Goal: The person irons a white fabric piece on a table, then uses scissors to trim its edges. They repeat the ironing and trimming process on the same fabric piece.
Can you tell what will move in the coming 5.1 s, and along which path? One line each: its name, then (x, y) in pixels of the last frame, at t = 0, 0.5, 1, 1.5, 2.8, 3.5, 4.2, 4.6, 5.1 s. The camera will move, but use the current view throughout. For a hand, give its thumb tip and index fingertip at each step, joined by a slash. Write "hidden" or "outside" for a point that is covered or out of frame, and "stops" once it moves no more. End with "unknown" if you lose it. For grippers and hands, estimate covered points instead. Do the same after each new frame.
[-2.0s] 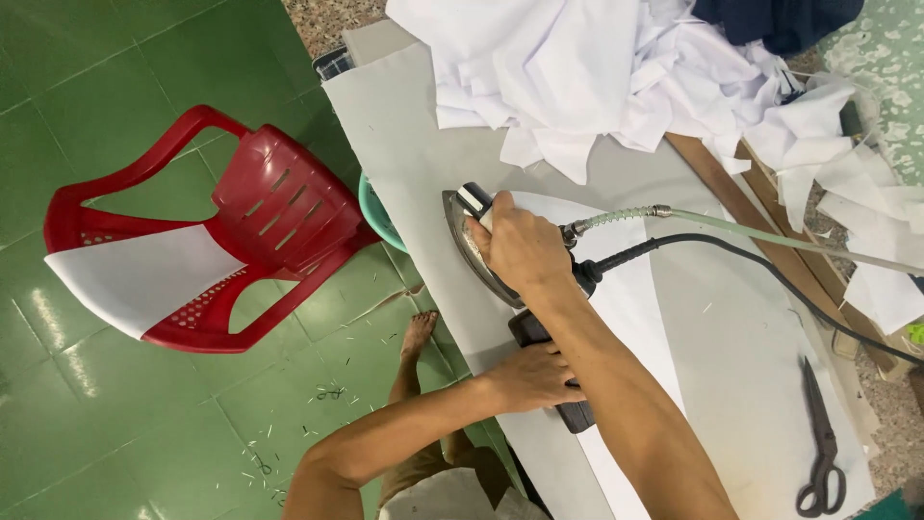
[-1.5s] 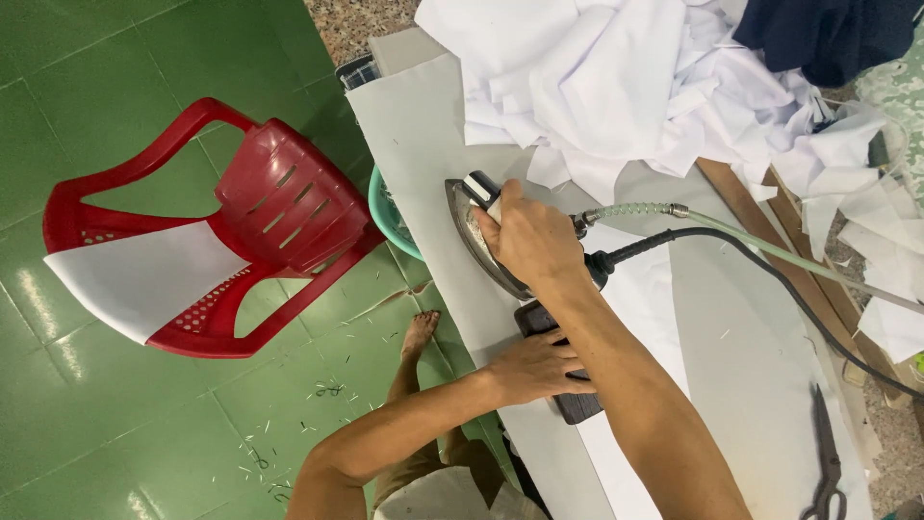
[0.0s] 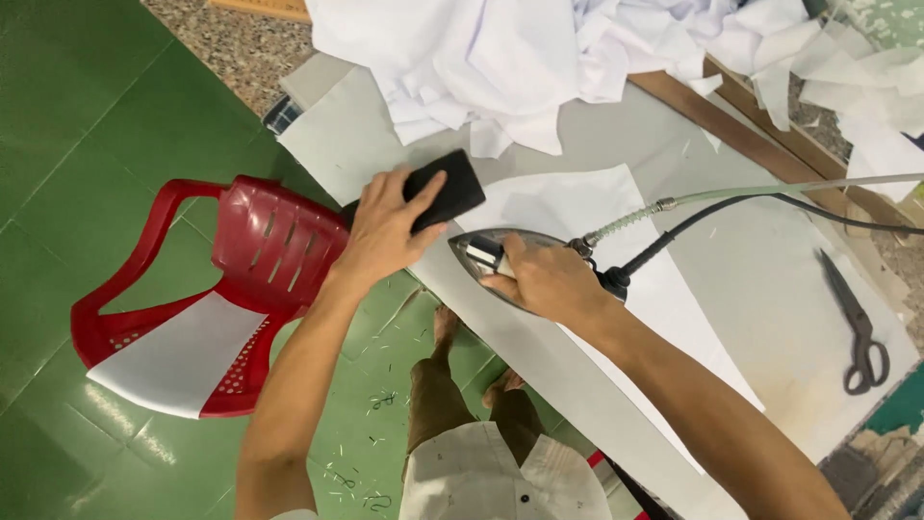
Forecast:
steam iron: (527, 269) (657, 394) (758, 498) outside (710, 329) (650, 189) (677, 148) (679, 232) (782, 347)
black rectangular pressing block: (416, 198) (516, 264) (600, 356) (681, 442) (463, 217) (496, 214) (521, 205) (527, 221) (637, 218)
left hand: (443, 227)/(441, 178) (507, 297)/(559, 274) (588, 386)/(638, 367) (668, 470)/(715, 457) (488, 243)/(493, 204) (510, 246)/(530, 219) (532, 241)/(559, 211) (536, 250)/(558, 223) (639, 246)/(672, 222)
right hand: (490, 281)/(516, 255) (608, 386)/(626, 361) (698, 475)/(711, 452) (800, 489)/(814, 485) (676, 324)/(702, 302) (587, 193)/(615, 192) (613, 159)/(643, 161) (622, 204)/(641, 230) (736, 316)/(745, 341)

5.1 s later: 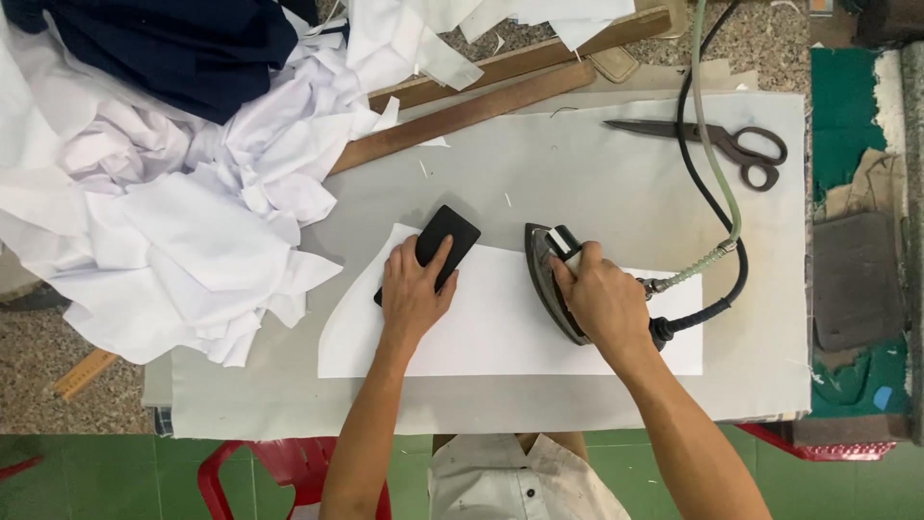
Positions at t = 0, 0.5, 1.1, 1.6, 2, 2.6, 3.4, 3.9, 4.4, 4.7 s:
steam iron: (575, 286) (559, 279) (409, 273) (620, 307) (744, 317) (872, 292) stops
black rectangular pressing block: (429, 256) (365, 308) (328, 346) (427, 289) (571, 289) (715, 280) (522, 160) stops
white sleeve-shaped fabric piece: (498, 315) (498, 315) (498, 315) (498, 315) (498, 315) (498, 315) (498, 315) (504, 310) (526, 326) (438, 206)
left hand: (453, 269)/(452, 237) (394, 308)/(375, 280) (355, 338)/(330, 317) (451, 305)/(440, 268) (592, 306)/(586, 268) (745, 293)/(718, 253) (477, 274)/(469, 265) (341, 351)/(332, 357) (487, 341)/(452, 323) (442, 280)/(442, 284)
right hand: (554, 265)/(589, 269) (526, 288)/(549, 267) (359, 283)/(386, 269) (603, 278)/(629, 290) (737, 293)/(757, 308) (908, 246)/outside (674, 291)/(690, 261) (388, 315)/(366, 308) (364, 318)/(361, 327) (499, 113)/(477, 53)

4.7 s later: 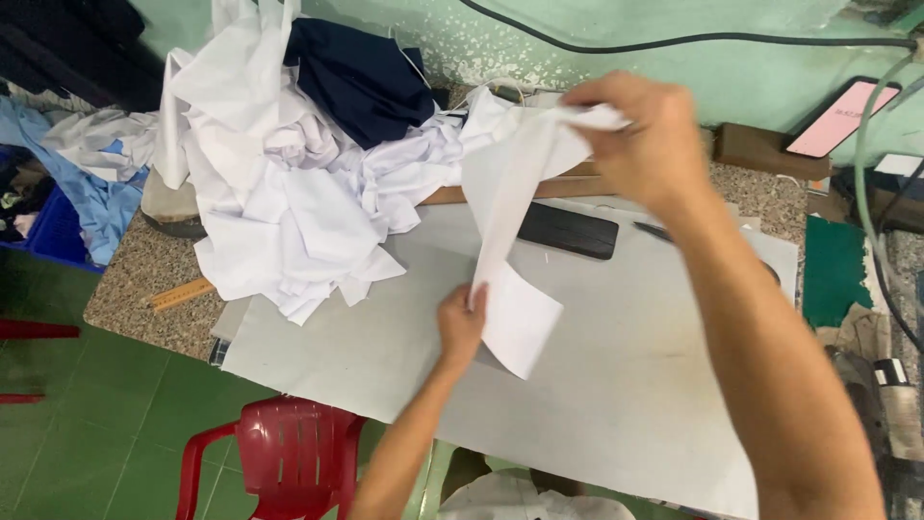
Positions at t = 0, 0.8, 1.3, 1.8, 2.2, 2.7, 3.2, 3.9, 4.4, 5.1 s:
white sleeve-shaped fabric piece: (505, 217) (521, 339) (527, 353) (530, 353) stops
large dark tailor's scissors: (658, 233) (658, 233) (658, 233) (763, 263) (867, 373) outside outside outside (668, 516) (680, 496)
left hand: (483, 290)/(481, 296) (409, 350)/(423, 343) (460, 381)/(449, 348) (737, 519)/(721, 467) (625, 451)/(614, 421) (626, 448)/(611, 420) (635, 461)/(638, 437) (642, 460)/(647, 460) stops
right hand: (567, 147)/(563, 111) (666, 451)/(644, 425) (757, 369)/(744, 347) (746, 285)/(739, 258) (764, 411)/(781, 379) outside outside outside outside outside

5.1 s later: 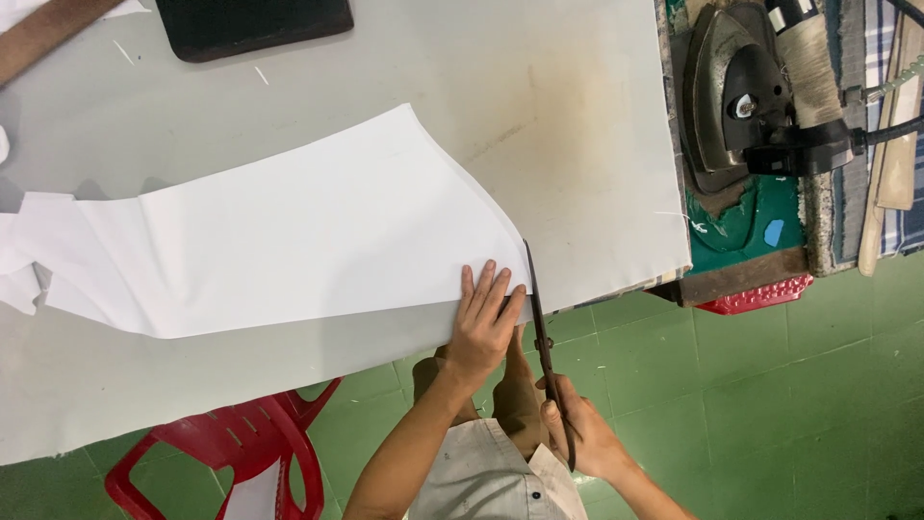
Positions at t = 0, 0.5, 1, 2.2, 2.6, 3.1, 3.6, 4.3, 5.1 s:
large dark tailor's scissors: (543, 344) (552, 344) (546, 330) (557, 317) (565, 314) (562, 305) (696, 291) (655, 318) (552, 282)
left hand: (517, 293)/(521, 289) (516, 294)/(521, 290) (516, 296)/(521, 291) (520, 295)/(521, 291) (521, 295)/(522, 291) (520, 294)/(522, 292) (540, 299)/(509, 263) (563, 306)/(524, 282) (497, 285)/(513, 253)
right hand: (544, 402)/(533, 391) (562, 403)/(550, 399) (553, 388)/(542, 382) (572, 374)/(564, 372) (588, 368)/(568, 364) (581, 359)/(570, 360) (674, 343)/(665, 331) (694, 351)/(669, 341) (585, 331)/(567, 332)

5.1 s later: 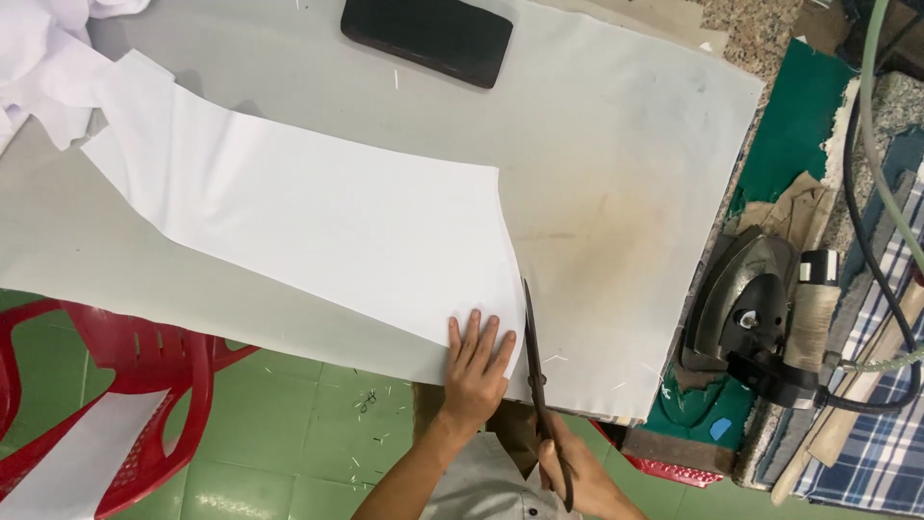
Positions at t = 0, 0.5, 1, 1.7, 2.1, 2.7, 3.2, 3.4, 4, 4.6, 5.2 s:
large dark tailor's scissors: (537, 380) (538, 374) (539, 355) (538, 330) (536, 329) (531, 312) (527, 301) (525, 300) (519, 292) (511, 289) (504, 276)
left hand: (483, 352)/(512, 334) (488, 349)/(513, 333) (489, 352)/(513, 336) (484, 357)/(511, 338) (484, 358)/(511, 339) (498, 351)/(506, 339) (499, 350)/(499, 342) (496, 350)/(498, 342) (489, 351)/(489, 343) (483, 354)/(484, 344) (481, 355)/(480, 346)
right hand: (539, 435)/(518, 423) (538, 429)/(528, 418) (543, 412)/(530, 398) (545, 386)/(534, 384) (546, 384)/(533, 386) (533, 366)/(528, 370) (534, 353)/(522, 355) (529, 354)/(519, 357) (523, 341)/(511, 347) (515, 339)/(499, 345) (495, 323)/(493, 340)

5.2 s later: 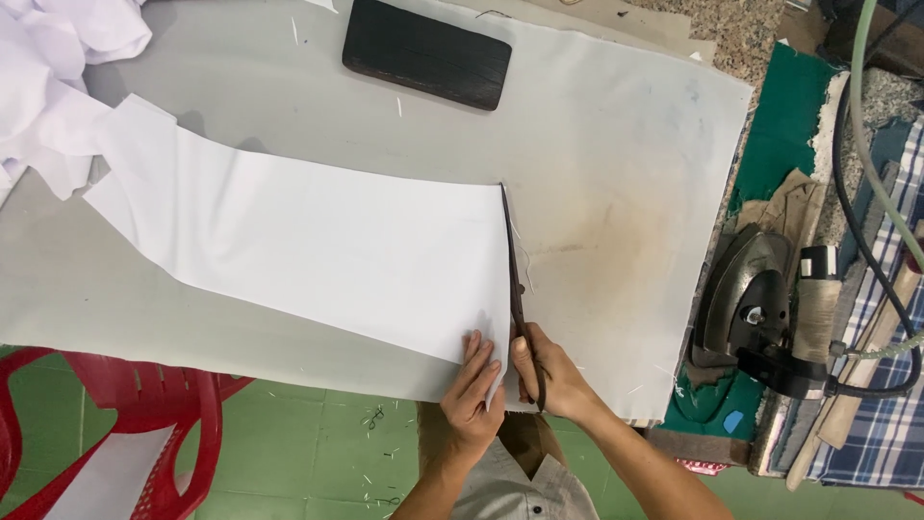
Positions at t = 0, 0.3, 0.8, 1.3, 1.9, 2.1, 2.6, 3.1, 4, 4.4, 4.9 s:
large dark tailor's scissors: (515, 292) (511, 290) (567, 286) (574, 259) (601, 183) (599, 179) (594, 187) (575, 184) (559, 186) (557, 187) (548, 188)
left hand: (498, 372)/(498, 364) (497, 372)/(497, 362) (522, 401)/(506, 357) (518, 390)/(508, 364) (429, 332)/(396, 324) stops
right hand: (512, 341)/(509, 355) (503, 339)/(503, 357) (599, 332)/(574, 338) (599, 304)/(606, 319) (664, 201)/(641, 206) (657, 195)/(641, 203) (652, 206)/(631, 213) (629, 209)/(622, 208) (611, 215)/(609, 211) (607, 216)/(608, 213) (597, 216)/(602, 214)

